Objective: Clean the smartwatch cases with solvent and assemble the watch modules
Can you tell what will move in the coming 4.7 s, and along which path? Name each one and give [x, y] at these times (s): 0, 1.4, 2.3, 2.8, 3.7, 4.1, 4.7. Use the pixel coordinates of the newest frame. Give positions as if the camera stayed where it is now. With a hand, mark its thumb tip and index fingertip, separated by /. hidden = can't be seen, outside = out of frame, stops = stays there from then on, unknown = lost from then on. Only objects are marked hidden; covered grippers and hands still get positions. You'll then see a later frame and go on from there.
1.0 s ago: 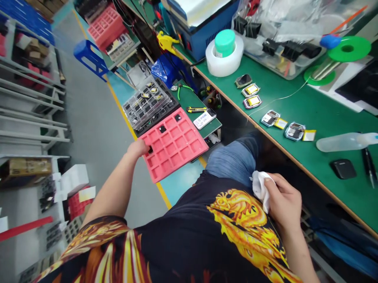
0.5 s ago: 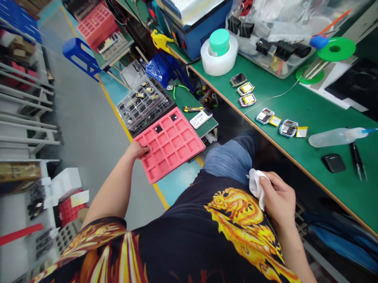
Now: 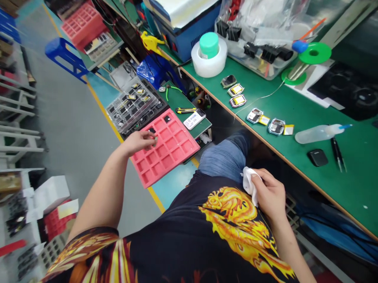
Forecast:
green smartwatch case with yellow battery: [153, 141] [249, 184] [249, 185] [250, 182] [250, 187] [248, 181] [256, 182]
white cleaning cloth: [250, 184] [261, 182] [261, 186] [266, 187] [266, 188] stops
left hand: [158, 145]/[155, 141] [252, 182]/[256, 176] [252, 184]/[254, 182] [254, 181]/[256, 181] [253, 186]/[256, 183] [251, 185]/[257, 181] [260, 184]/[263, 178]
right hand: [250, 174]/[247, 173] [260, 187]/[254, 182] [263, 177]/[255, 176] [270, 180]/[262, 179] [269, 181]/[262, 180] [268, 183]/[260, 182] [267, 185]/[259, 183]

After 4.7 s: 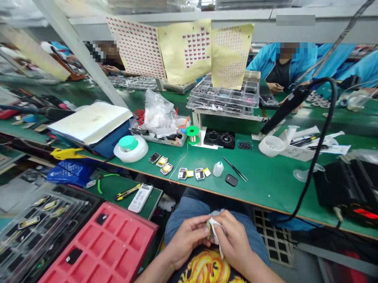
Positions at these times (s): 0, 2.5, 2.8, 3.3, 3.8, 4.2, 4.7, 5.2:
green smartwatch case with yellow battery: [210, 231] hidden [202, 223] [206, 226] [207, 230] stops
white cleaning cloth: [216, 232] [241, 230] [217, 223] [218, 221] stops
right hand: [217, 227]/[211, 230] [215, 222]/[211, 223] [218, 224]/[213, 224] [217, 234]/[214, 231] [215, 234]/[209, 230] [213, 233]/[208, 228] stops

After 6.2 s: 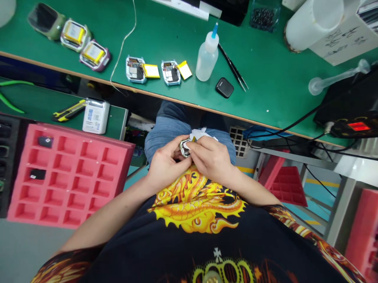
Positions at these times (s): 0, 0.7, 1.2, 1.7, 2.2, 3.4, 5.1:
left hand: [193, 157]/[191, 138] [194, 158]/[191, 137] [194, 158]/[191, 138] [194, 158]/[191, 138] [195, 158]/[191, 138] [194, 163]/[192, 140] [189, 147]/[190, 135]
right hand: [192, 150]/[185, 147] [192, 151]/[186, 148] [191, 150]/[186, 149] [190, 150]/[186, 148] [193, 150]/[187, 148] [200, 138]/[194, 139] unknown

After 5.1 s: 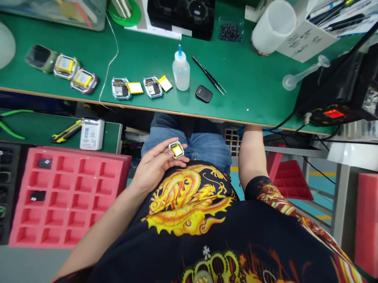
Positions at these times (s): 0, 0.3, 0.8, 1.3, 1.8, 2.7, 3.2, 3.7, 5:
green smartwatch case with yellow battery: [176, 149] [176, 150] [177, 148] [171, 148] [171, 147] [171, 136] [169, 141] [171, 145] [170, 145]
black smartwatch screen: [204, 94] [204, 94] [204, 94] [204, 94] [204, 93] [175, 135] [170, 138] [171, 142] [169, 142]
left hand: [177, 151]/[179, 140] [183, 157]/[180, 140] [183, 154]/[181, 140] [178, 149]/[177, 139] [179, 148]/[178, 142] [173, 138]/[175, 127] [172, 138]/[175, 132] [178, 146]/[180, 139] [175, 142]/[181, 139]

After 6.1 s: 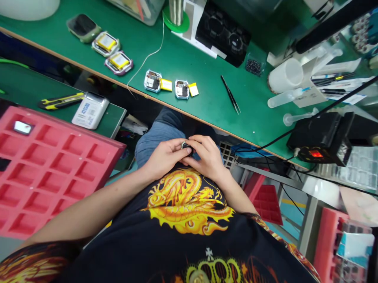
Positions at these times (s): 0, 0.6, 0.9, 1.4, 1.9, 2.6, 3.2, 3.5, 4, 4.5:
green smartwatch case with yellow battery: [186, 147] [188, 148] [190, 152] [191, 158] [188, 149] [184, 143] [184, 139] [184, 139] [186, 136] [188, 139]
black smartwatch screen: [186, 145] [188, 145] [190, 149] [191, 156] [188, 148] [184, 142] [185, 136] [185, 138] [186, 134] [188, 137]
left hand: [194, 150]/[196, 145] [193, 152]/[197, 145] [194, 157]/[199, 146] [190, 153]/[197, 164] [192, 153]/[190, 155] [187, 145]/[186, 143] [187, 143]/[186, 139] [187, 144]/[186, 140] [190, 139]/[187, 137] [190, 139]/[187, 137]
right hand: [184, 158]/[184, 143] [191, 152]/[193, 142] [191, 155]/[192, 148] [196, 159]/[190, 153] [205, 132]/[206, 132] [204, 129]/[199, 129] [192, 138]/[187, 136] [193, 138]/[188, 134] [187, 139]/[185, 137] [188, 139]/[187, 140]

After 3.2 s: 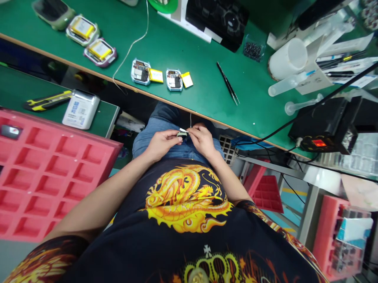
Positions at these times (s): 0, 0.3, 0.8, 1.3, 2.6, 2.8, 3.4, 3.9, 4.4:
right hand: [190, 133]/[185, 131] [191, 133]/[186, 129] [185, 135]/[183, 132] [186, 134]/[186, 135] [188, 132]/[188, 131] [188, 132]/[188, 131] [195, 125]/[193, 128] [196, 124]/[199, 128] [197, 121]/[199, 128]

